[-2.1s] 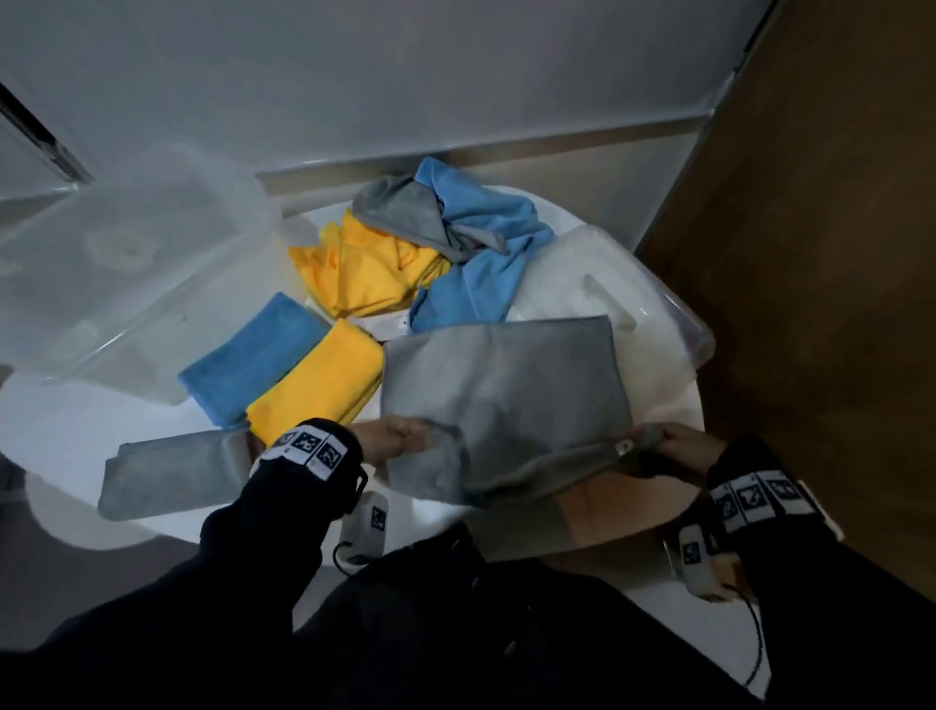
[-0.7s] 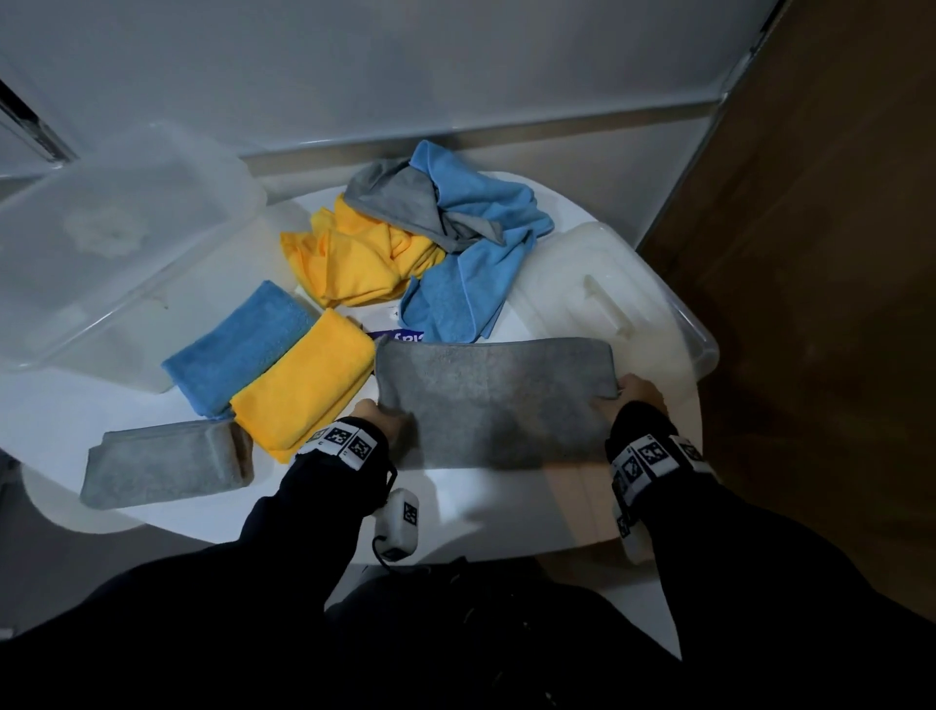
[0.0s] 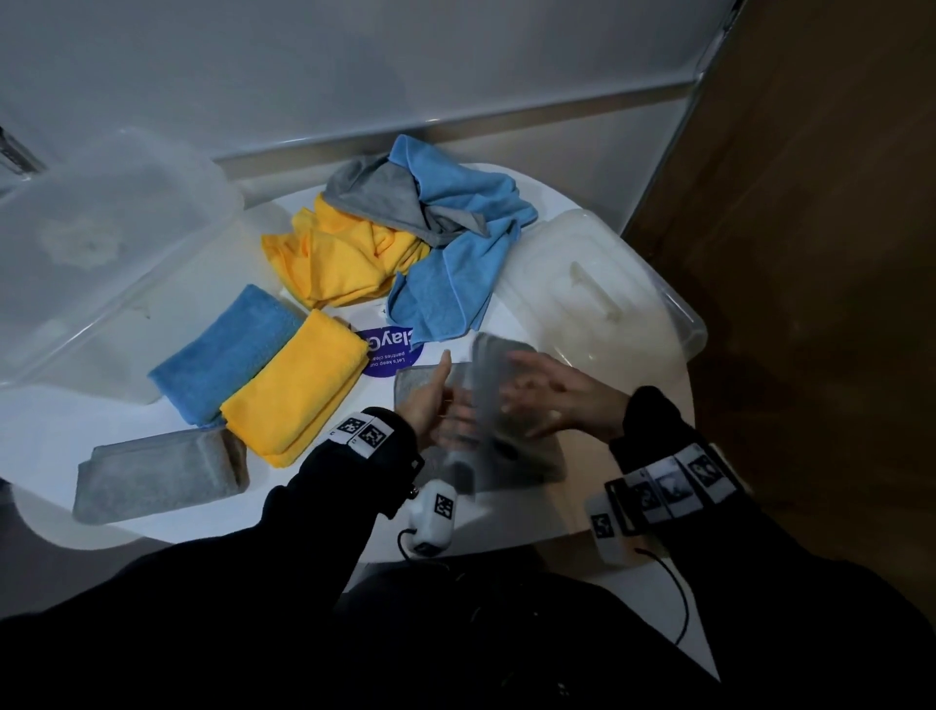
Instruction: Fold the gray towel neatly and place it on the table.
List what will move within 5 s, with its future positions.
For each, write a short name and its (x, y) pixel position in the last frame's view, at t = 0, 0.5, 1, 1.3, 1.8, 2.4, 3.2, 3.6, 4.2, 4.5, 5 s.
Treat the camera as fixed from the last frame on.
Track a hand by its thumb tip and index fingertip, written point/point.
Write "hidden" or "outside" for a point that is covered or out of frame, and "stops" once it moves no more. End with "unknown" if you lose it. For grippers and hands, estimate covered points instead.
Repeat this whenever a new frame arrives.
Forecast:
gray towel: (494, 417) (465, 430) (458, 426) (459, 413) (448, 398) (469, 401) (460, 398) (357, 356) (171, 461) stops
left hand: (456, 351)/(480, 402) (423, 445)/(402, 412) (408, 440)/(379, 406) (484, 498)/(465, 419) (461, 437)/(458, 444) (416, 416)/(412, 402) (405, 384)/(391, 375) (278, 338)/(267, 311) (97, 482)/(93, 436) (110, 454)/(117, 447) (81, 475)/(71, 441)
right hand: (516, 399)/(513, 361) (503, 441)/(524, 398) (492, 450)/(523, 438) (490, 452)/(502, 457) (496, 441)/(462, 377) (514, 408)/(516, 400) (498, 362)/(525, 358) (405, 314)/(400, 302) (190, 440)/(184, 428) (190, 458)/(190, 462) (205, 482)/(180, 447)

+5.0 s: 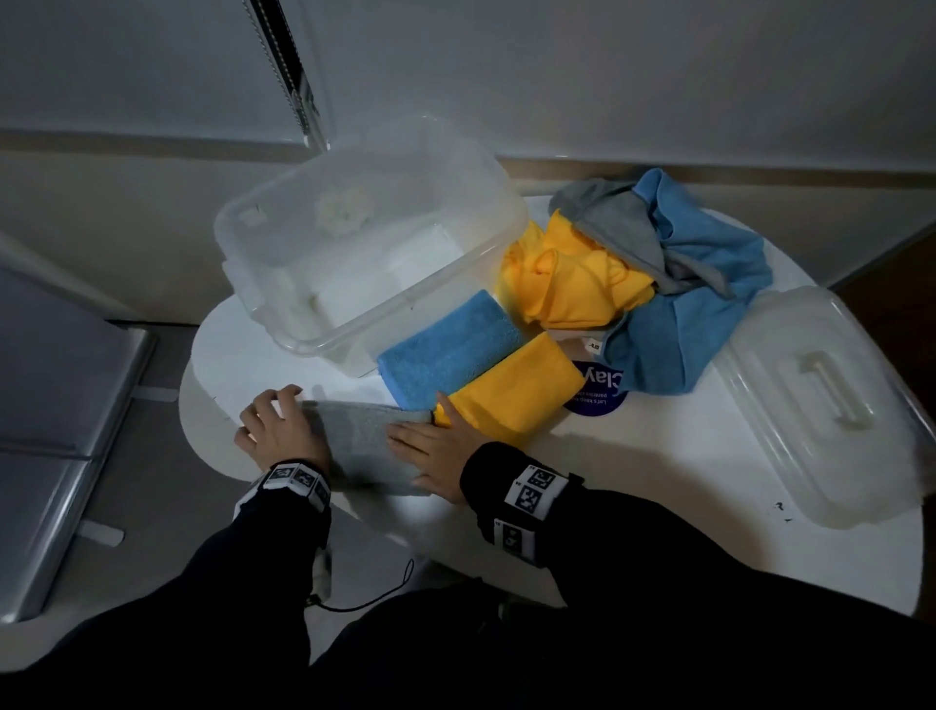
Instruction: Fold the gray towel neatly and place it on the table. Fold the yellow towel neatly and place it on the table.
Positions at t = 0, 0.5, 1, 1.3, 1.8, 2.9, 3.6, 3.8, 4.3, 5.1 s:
gray towel: (366, 444) (332, 440) stops
yellow towel: (570, 278) (571, 274) (598, 268) (662, 262) (745, 260) (867, 401) (727, 486) (727, 513) (717, 523) (702, 521)
left hand: (300, 435)/(296, 399) (447, 365)/(453, 338) (589, 255)/(581, 199) (681, 199)/(653, 214) (722, 206)/(703, 188) (774, 236)/(774, 262) (645, 381)/(634, 382) (602, 475)/(617, 474) (575, 545)/(587, 535) (603, 454)/(553, 431)
right hand: (412, 477)/(391, 435) (552, 325)/(540, 268) (623, 247)/(604, 246) (764, 193)/(752, 192) outside outside (901, 466)/(903, 459) (873, 563)/(886, 552) (852, 621)/(851, 616) (855, 488)/(858, 502)

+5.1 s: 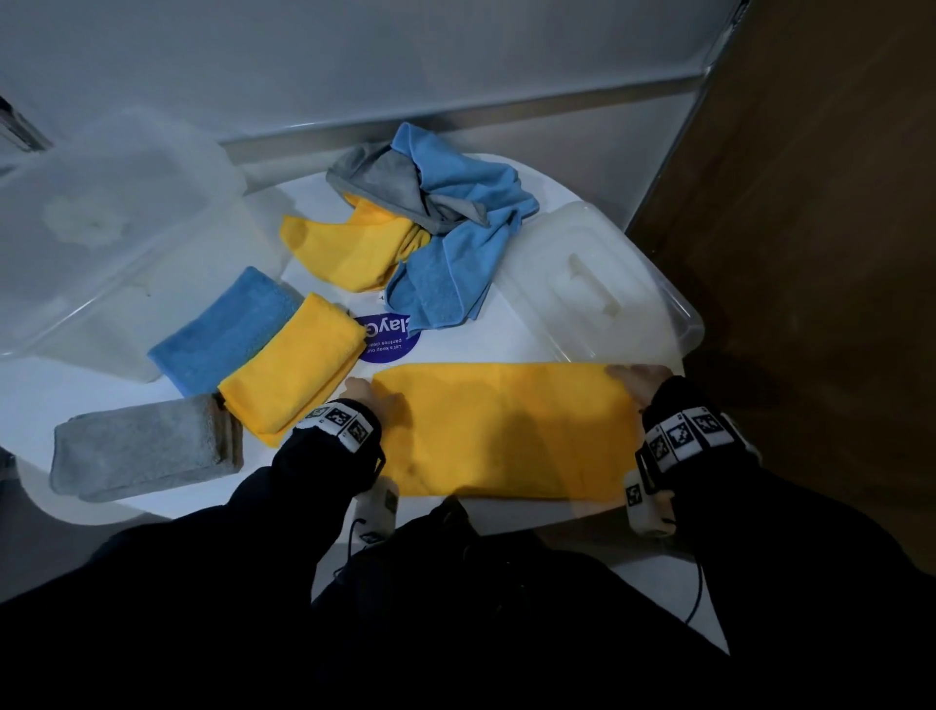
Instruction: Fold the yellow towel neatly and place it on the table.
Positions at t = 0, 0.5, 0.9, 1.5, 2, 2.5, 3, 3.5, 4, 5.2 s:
yellow towel: (506, 430) (506, 408) (463, 406) (430, 404) (429, 406) (441, 306) (445, 371) (449, 366) (445, 357) (357, 312)
left hand: (395, 392)/(354, 385) (404, 414)/(368, 384) (424, 330)/(452, 375) (375, 420)/(377, 393) (417, 400)/(379, 392) (396, 341)/(404, 331) (403, 401)/(397, 402) (410, 356)/(390, 358) (422, 353)/(408, 356) (313, 307)/(315, 321)
right hand: (610, 363)/(629, 377) (597, 422)/(638, 419) (498, 401)/(504, 358) (482, 393)/(499, 369) (470, 390)/(484, 390) (509, 340)/(499, 319) (505, 396)/(501, 386) (511, 350)/(529, 361) (499, 348)/(504, 348) (431, 281)/(441, 286)

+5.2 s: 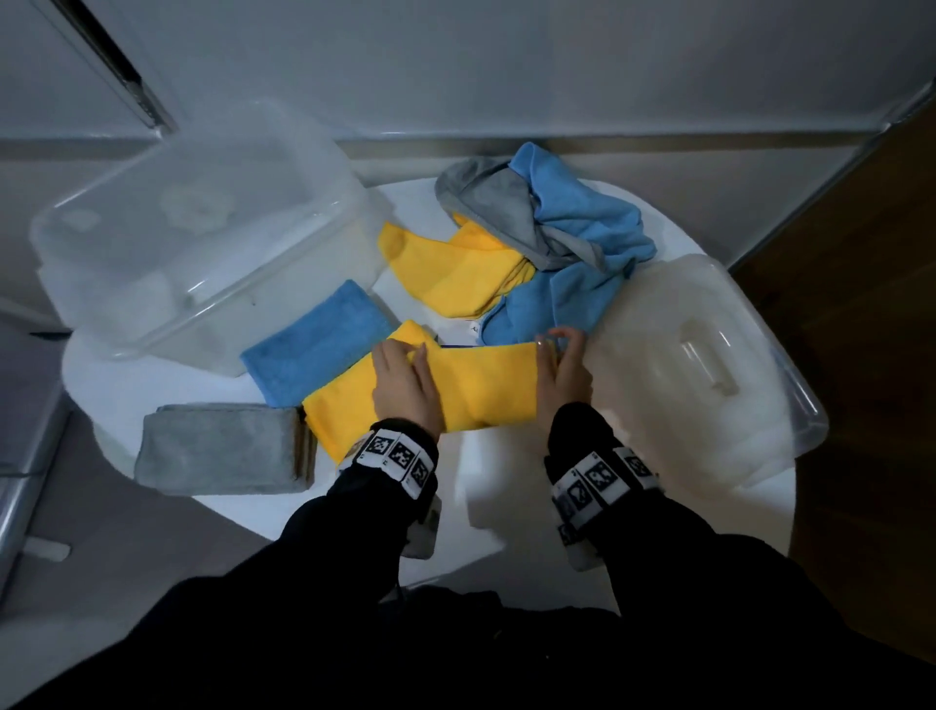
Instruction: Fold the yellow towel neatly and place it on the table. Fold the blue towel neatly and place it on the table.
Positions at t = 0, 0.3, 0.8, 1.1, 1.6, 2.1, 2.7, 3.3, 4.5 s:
yellow towel: (483, 385) (370, 372) (369, 376) (368, 370) (375, 383) stops
blue towel: (553, 303) (553, 303) (553, 303) (553, 303) (552, 316) (578, 325) (622, 294) (630, 359) (588, 447)
left hand: (416, 346)/(414, 358) (307, 368)/(303, 384) (324, 395)/(320, 374) (375, 373)/(379, 346) (425, 375)/(422, 330) (498, 308)/(478, 263) (474, 127)/(483, 129) (517, 359)/(514, 369) (528, 421)/(534, 396)
right hand: (543, 336)/(550, 339) (409, 316)/(416, 307) (394, 335)/(402, 333) (400, 318)/(404, 322) (582, 337)/(592, 337) (595, 233)/(587, 238) (762, 256)/(777, 251) (735, 421)/(731, 400) (676, 410)/(671, 397)

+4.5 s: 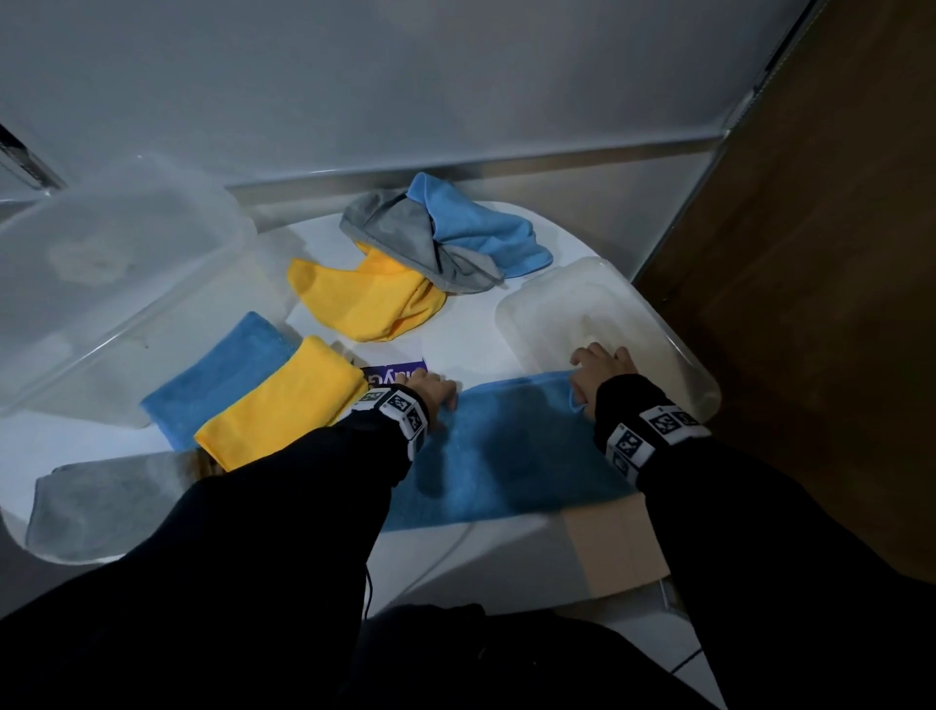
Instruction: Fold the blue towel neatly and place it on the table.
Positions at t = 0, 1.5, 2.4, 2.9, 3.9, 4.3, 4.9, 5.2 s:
blue towel: (505, 447) (522, 456) (462, 448) (439, 455) (446, 448) (441, 431) (442, 429) (453, 435)
left hand: (444, 429)/(450, 404) (438, 417)/(444, 378) (426, 380)/(451, 442) (383, 456)/(378, 450) (456, 464)/(453, 408) (459, 494)/(454, 423) (456, 474)/(454, 425) (407, 471)/(418, 454)
right hand: (581, 399)/(577, 389) (635, 418)/(665, 428) (471, 419)/(471, 432) (488, 458)/(505, 432) (489, 483)/(494, 483) (486, 443)/(493, 435) (491, 471)/(469, 444) (515, 466)/(498, 464)

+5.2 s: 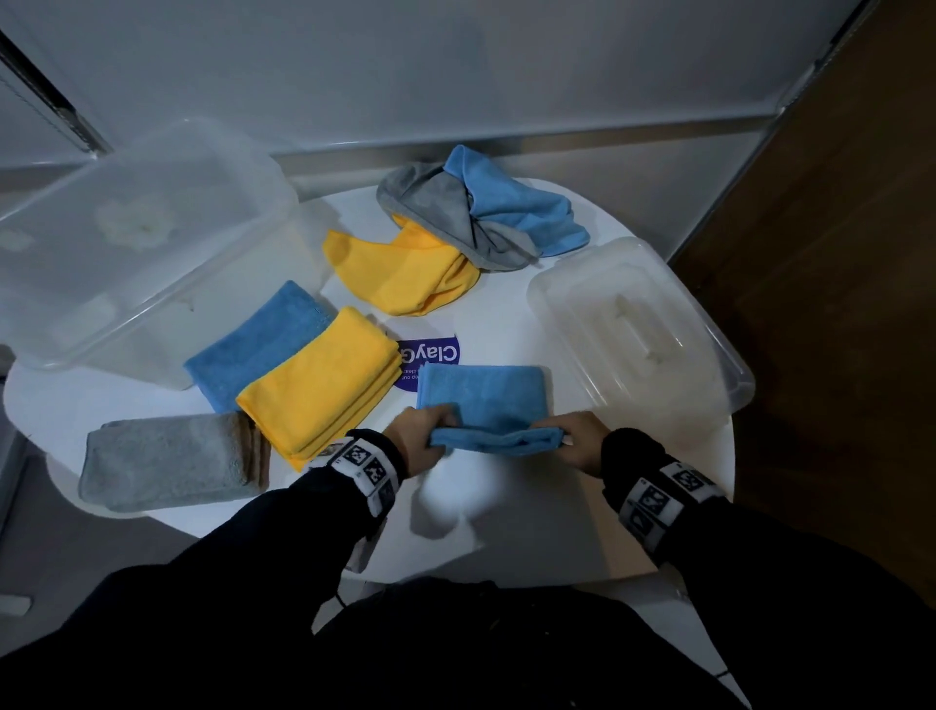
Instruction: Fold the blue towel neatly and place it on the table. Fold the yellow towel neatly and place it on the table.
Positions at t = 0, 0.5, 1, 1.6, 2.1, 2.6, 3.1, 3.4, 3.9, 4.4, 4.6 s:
blue towel: (487, 410) (490, 395) (487, 388) (446, 334) (244, 326) (262, 336) (246, 338) stops
yellow towel: (401, 269) (401, 269) (401, 269) (401, 269) (401, 269) (401, 269) (394, 261) (406, 281) (472, 378) (483, 423) (472, 392)
left hand: (439, 444)/(450, 428) (436, 370)/(425, 383) (422, 380)/(407, 374) (391, 316)/(382, 297) (204, 355)/(189, 326) (214, 367)/(220, 343) (332, 333)/(290, 297) (338, 343)/(297, 317) (361, 363)/(340, 315) (438, 443)/(429, 414) (418, 345)/(414, 344)
right hand: (546, 444)/(528, 441) (526, 374)/(537, 377) (532, 370)/(540, 381) (523, 306)/(529, 292) (288, 290)/(275, 292) (283, 299)/(294, 294) (387, 295)/(385, 259) (425, 313)/(419, 298) (471, 432)/(489, 432) (529, 447)/(528, 433) (513, 406)/(527, 414)

